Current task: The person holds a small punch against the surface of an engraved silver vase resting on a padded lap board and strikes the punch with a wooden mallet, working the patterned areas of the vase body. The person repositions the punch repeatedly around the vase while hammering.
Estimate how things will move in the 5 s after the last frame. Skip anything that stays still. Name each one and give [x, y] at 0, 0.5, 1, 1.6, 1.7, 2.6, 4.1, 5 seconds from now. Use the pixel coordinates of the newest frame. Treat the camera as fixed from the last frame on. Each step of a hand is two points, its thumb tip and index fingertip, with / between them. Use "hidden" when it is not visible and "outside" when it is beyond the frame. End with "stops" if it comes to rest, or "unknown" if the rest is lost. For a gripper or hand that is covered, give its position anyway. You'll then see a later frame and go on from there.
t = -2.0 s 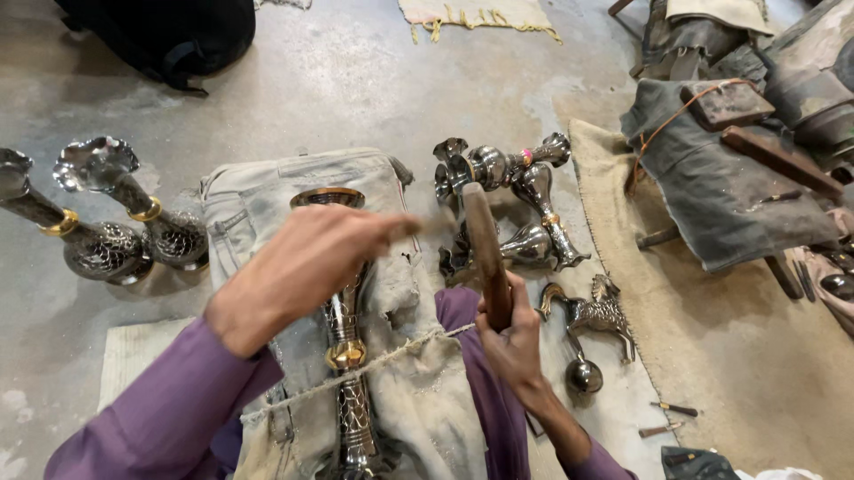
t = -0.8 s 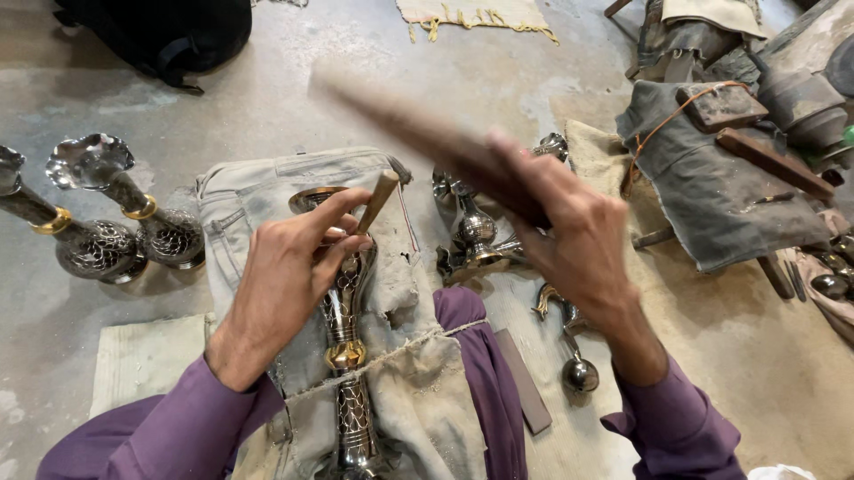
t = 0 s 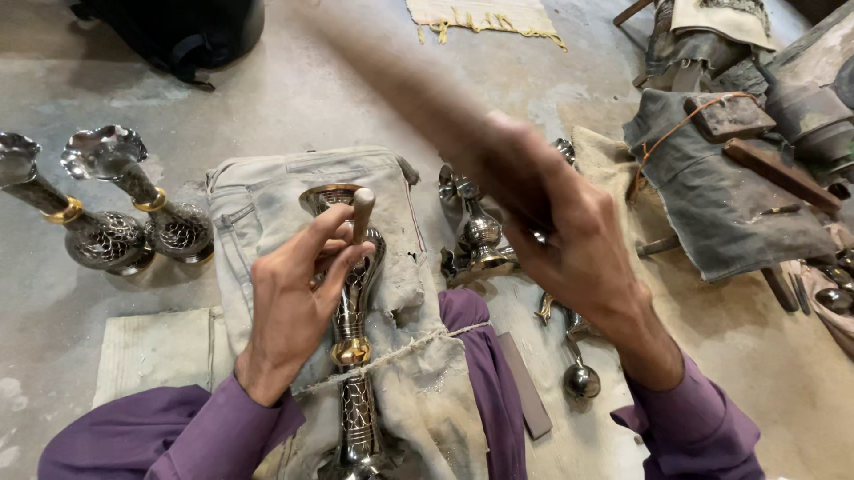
small metal punch: [362, 216] [402, 225] [426, 247] [410, 213] [401, 207] [416, 227] [332, 243] [399, 239]
wooden stick mallet: [440, 117] [542, 148] [528, 288] [485, 251] [486, 246] [494, 213] [402, 203] [562, 190]
left hand: [359, 247]/[351, 201] [388, 251]/[403, 205] [390, 270]/[433, 238] [388, 242]/[419, 203] [382, 243]/[401, 193] [382, 258]/[416, 218] [343, 254]/[321, 222] [380, 269]/[402, 224]
right hand: [508, 200]/[514, 124] [516, 242]/[536, 195] [502, 301]/[509, 272] [492, 311]/[505, 266] [484, 315]/[504, 260] [523, 280]/[539, 223] [472, 204]/[426, 162] [510, 255]/[524, 224]

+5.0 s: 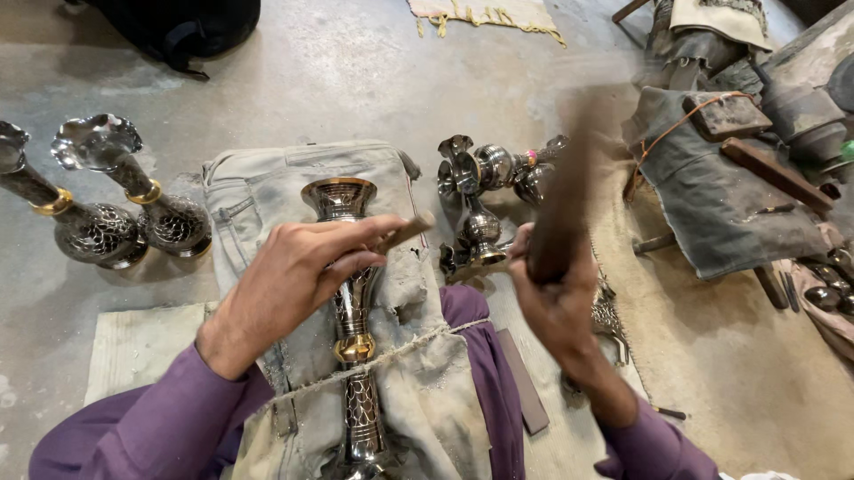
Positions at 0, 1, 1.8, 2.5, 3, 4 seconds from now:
small metal punch: [402, 235] [412, 222] [416, 230] [382, 220] [350, 219] [351, 233]
wooden stick mallet: [567, 187] [458, 250] [502, 210] [443, 190] [406, 159] [352, 126]
left hand: [382, 265]/[405, 220] [377, 255]/[411, 219] [381, 255]/[416, 218] [367, 250]/[377, 199] [348, 248]/[342, 200] [349, 260]/[345, 214]
right hand: [513, 252]/[529, 221] [481, 306]/[486, 250] [525, 274]/[543, 221] [532, 237]/[517, 182] [498, 202]/[457, 149] [472, 219]/[464, 141]

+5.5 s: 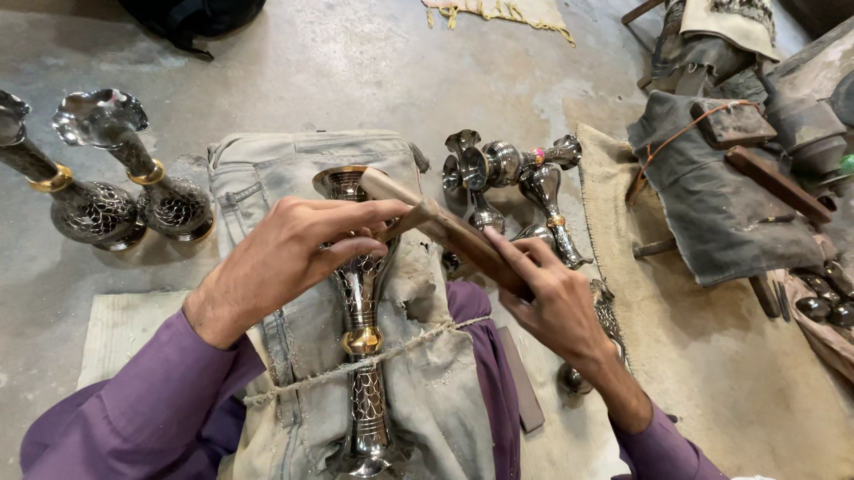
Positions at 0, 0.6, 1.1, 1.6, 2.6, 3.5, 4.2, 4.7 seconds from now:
small metal punch: [403, 223] [405, 223] [396, 221] [382, 223] hidden hidden [404, 235] [427, 263]
wooden stick mallet: [454, 235] [461, 206] [441, 192] [567, 92] [341, 213] [428, 204] [449, 205] [488, 250]
left hand: [381, 253]/[410, 209] [380, 255]/[402, 215] [374, 256]/[388, 205] [361, 250]/[372, 205] [344, 255]/[318, 241] [353, 267]/[336, 238] [382, 265]/[402, 223] [389, 269]/[429, 256]
right hand: [502, 291]/[492, 228] [538, 259]/[529, 196] [534, 240]/[512, 180] [559, 188]/[603, 97] [428, 175]/[368, 141] [456, 191]/[404, 164] [523, 249]/[518, 194] [518, 285]/[527, 260]

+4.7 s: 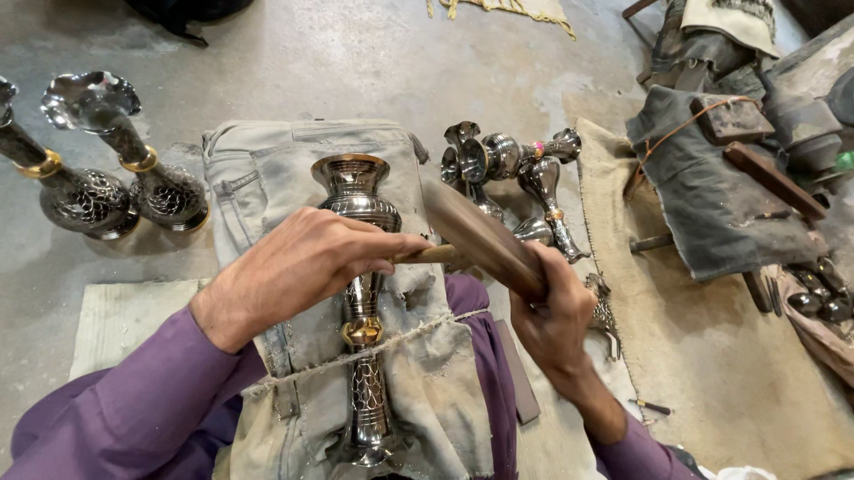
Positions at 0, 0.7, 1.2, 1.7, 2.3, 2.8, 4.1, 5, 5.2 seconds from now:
small metal punch: [427, 255] [368, 207] [363, 219] [337, 220] [328, 220] [431, 253] [376, 228] [365, 227] [385, 227]
wooden stick mallet: [487, 243] [517, 221] [531, 105] [360, 99] [428, 183] [553, 267] [505, 225] [377, 162] [432, 180]
left hand: [388, 260]/[429, 247] [364, 238]/[371, 189] [349, 249]/[355, 200] [347, 248]/[335, 199] [344, 248]/[328, 204] [387, 271]/[426, 249] [363, 255]/[375, 209] [355, 255]/[356, 208] [368, 257]/[379, 208]
right hand: [517, 278]/[527, 253] [503, 285]/[529, 240] [548, 202]/[568, 135] [486, 176]/[440, 132] [479, 189]/[439, 141] [429, 346]/[444, 327] [484, 295]/[517, 262] [496, 215]/[482, 146] [519, 221]/[522, 159]

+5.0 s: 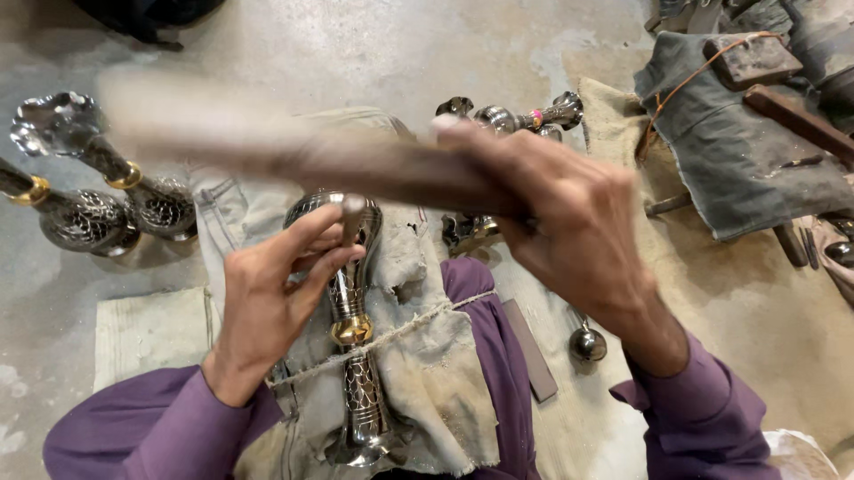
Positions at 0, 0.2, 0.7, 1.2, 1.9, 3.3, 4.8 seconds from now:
small metal punch: [351, 221] [371, 220] [405, 226] [389, 227] [299, 229] [310, 343] [408, 251]
wooden stick mallet: [347, 155] [411, 166] [482, 186] [490, 223] [357, 81] [367, 447] [595, 222]
left hand: [344, 251]/[339, 203] [357, 252]/[362, 201] [377, 264]/[401, 214] [369, 261]/[394, 223] [330, 253]/[294, 214] [346, 361]/[312, 327] [360, 269]/[405, 241]
right hand: [482, 197]/[453, 126] [509, 200]/[501, 135] [515, 239]/[521, 200] [516, 273]/[522, 232] [454, 147]/[423, 65] [418, 456]/[406, 408] [521, 283]/[539, 261]

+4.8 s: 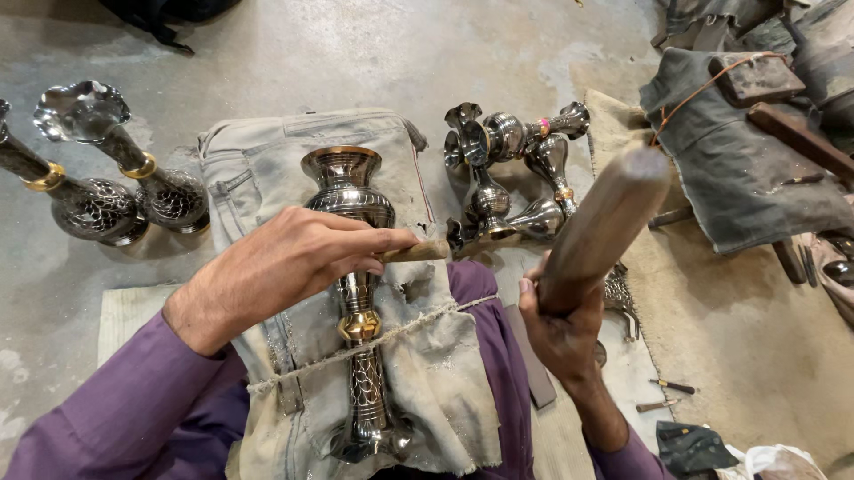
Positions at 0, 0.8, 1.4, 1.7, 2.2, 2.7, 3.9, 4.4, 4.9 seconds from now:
small metal punch: [416, 251] [387, 236] [316, 225] [316, 223] [358, 213] [402, 235] [400, 224] [351, 219] [360, 217]
wooden stick mallet: [600, 229] [527, 221] [357, 97] [300, 98] [422, 92] [486, 210] [460, 186] [437, 211] [410, 106]
left hand: [368, 267]/[414, 241] [357, 265]/[379, 221] [342, 252]/[307, 205] [342, 252]/[307, 204] [354, 250]/[350, 195] [372, 268]/[397, 220] [378, 260]/[397, 211] [359, 252]/[342, 200] [361, 251]/[353, 197]
right hand: [525, 287]/[543, 266] [518, 275]/[525, 227] [498, 175]/[466, 125] [484, 154]/[436, 95] [509, 182]/[489, 118] [523, 257]/[530, 207] [528, 246]/[533, 181] [506, 249]/[484, 193] [502, 201]/[486, 132]

